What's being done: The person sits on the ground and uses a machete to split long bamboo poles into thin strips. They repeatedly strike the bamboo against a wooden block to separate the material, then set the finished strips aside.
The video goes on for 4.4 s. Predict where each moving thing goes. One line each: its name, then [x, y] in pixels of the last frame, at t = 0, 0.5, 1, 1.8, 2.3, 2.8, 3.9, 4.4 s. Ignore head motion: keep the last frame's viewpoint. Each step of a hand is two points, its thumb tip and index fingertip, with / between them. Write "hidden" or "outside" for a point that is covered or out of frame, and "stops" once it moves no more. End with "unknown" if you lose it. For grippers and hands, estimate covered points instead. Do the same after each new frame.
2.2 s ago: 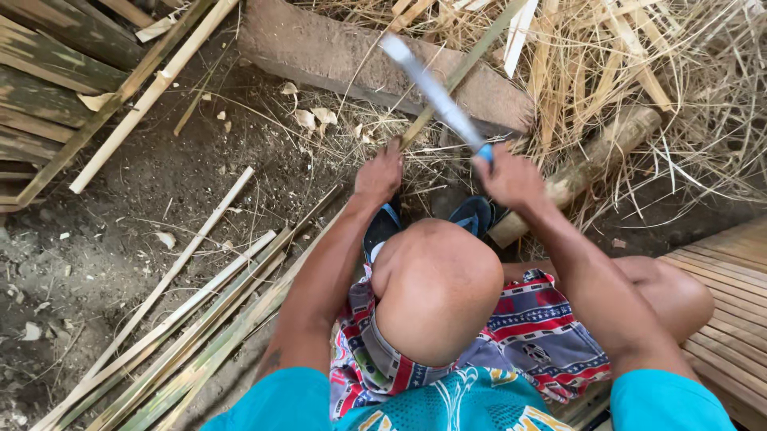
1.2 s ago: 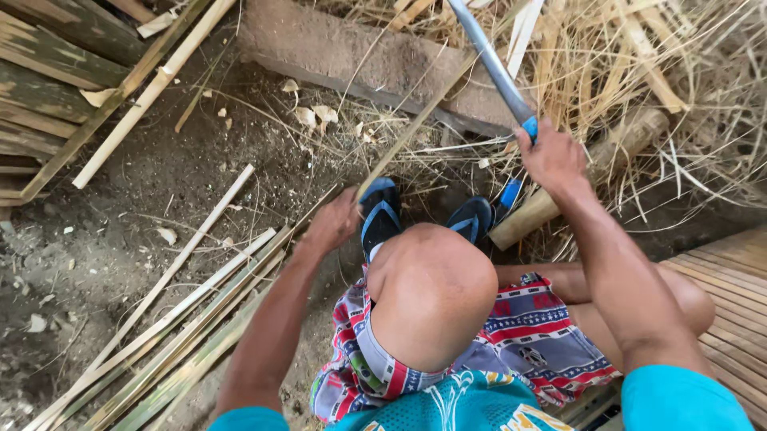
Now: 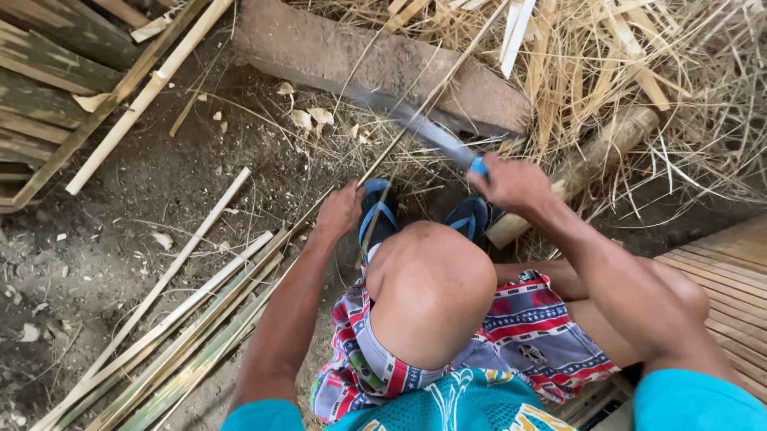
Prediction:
machete with blue handle: [434, 135] [416, 182] [473, 98] [463, 123] [474, 109] [558, 76] [508, 88] [468, 113]
left hand: [361, 190]/[356, 190] [355, 188]/[352, 174] [340, 199]/[335, 194] [393, 173]/[383, 157] [366, 190]/[357, 189] [352, 203]/[344, 202] [365, 178]/[359, 177] [368, 176]/[363, 192]
right hand: [475, 176]/[497, 168] [459, 196]/[482, 191] [502, 151]/[525, 149] [491, 175]/[510, 171] [498, 162]/[518, 163] [563, 120]/[576, 124] [526, 139]/[541, 149] [486, 169]/[508, 167]

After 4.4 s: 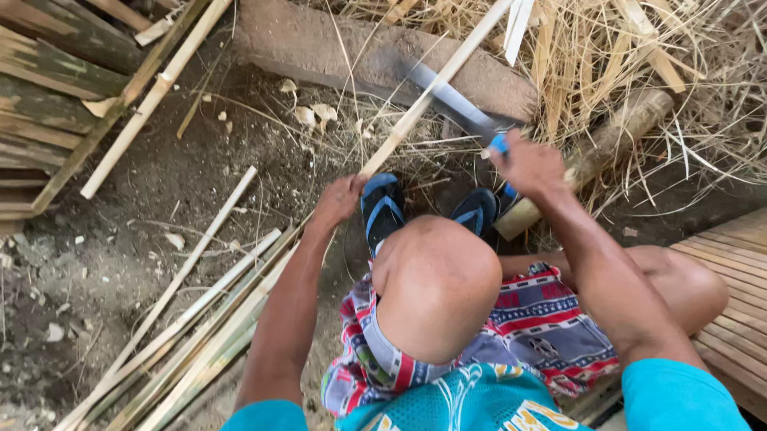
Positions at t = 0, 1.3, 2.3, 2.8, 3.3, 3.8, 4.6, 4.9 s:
machete with blue handle: [459, 107] [407, 162] [460, 98] [467, 103] [574, 78] [475, 155] [425, 160] [473, 99]
long bamboo strip: [332, 213] [331, 217] [322, 233] [318, 239] [312, 235] [320, 236] [305, 237] [304, 235]
thin bamboo sliver: hidden hidden hidden hidden [411, 136] [376, 107] [405, 80] hidden
left hand: [363, 175]/[359, 191] [361, 180]/[361, 170] [381, 170]/[379, 175] [375, 180]/[378, 186] [374, 193]/[367, 182] [357, 119]/[362, 116] [368, 176]/[366, 162] [367, 172]/[368, 159]
right hand: [480, 162]/[502, 159] [454, 190]/[472, 181] [489, 150]/[509, 155] [505, 142]/[523, 145] [566, 119]/[565, 135] [514, 192]/[534, 182] [474, 187]/[495, 182] [505, 156]/[520, 161]

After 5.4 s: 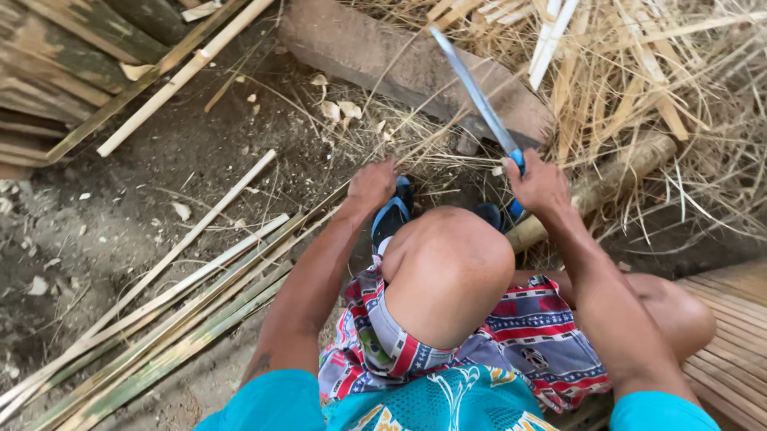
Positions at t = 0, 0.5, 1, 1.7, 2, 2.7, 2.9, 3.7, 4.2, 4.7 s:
machete with blue handle: [485, 110] [430, 117] [338, 164] [319, 188] [341, 160] [378, 121] [380, 122] [404, 88] [453, 60] [443, 66]
long bamboo strip: [288, 245] [241, 265] [170, 323] [181, 362] stops
left hand: [396, 173]/[391, 167] [348, 178]/[346, 172] [254, 244]/[254, 235] [251, 250]/[242, 248] [312, 182]/[263, 188] [326, 176]/[325, 161] [301, 132]/[303, 121] [294, 115]/[265, 114] [415, 50]/[417, 57] [410, 103]/[407, 114]
right hand: [508, 163]/[526, 167] [454, 162]/[471, 164] [378, 184]/[393, 169] [358, 203]/[373, 186] [375, 185]/[392, 174] [407, 159]/[425, 157] [407, 163]/[424, 150] [426, 150]/[435, 137] [455, 145]/[462, 128] [465, 132]/[466, 126]

